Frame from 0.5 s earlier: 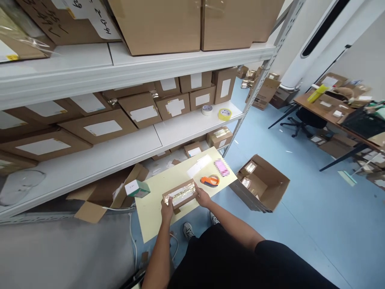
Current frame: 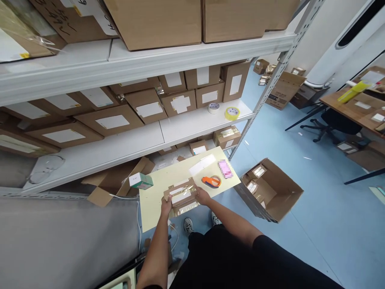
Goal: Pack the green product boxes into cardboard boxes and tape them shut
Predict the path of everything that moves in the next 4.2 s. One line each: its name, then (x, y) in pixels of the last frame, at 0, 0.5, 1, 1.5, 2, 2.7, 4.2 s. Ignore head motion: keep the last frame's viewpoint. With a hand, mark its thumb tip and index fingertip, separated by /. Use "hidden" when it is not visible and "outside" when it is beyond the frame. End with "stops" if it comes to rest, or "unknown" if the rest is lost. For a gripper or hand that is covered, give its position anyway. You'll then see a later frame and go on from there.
orange and blue tape dispenser: (211, 181) (211, 182) (213, 180) (188, 193) (189, 192) (189, 194) (180, 195)
right hand: (197, 197)/(194, 184) (213, 189)/(212, 184) (213, 185)/(215, 180) (189, 199)/(189, 192) (189, 196)/(190, 193) (189, 199)/(188, 193) (177, 196)/(185, 195)

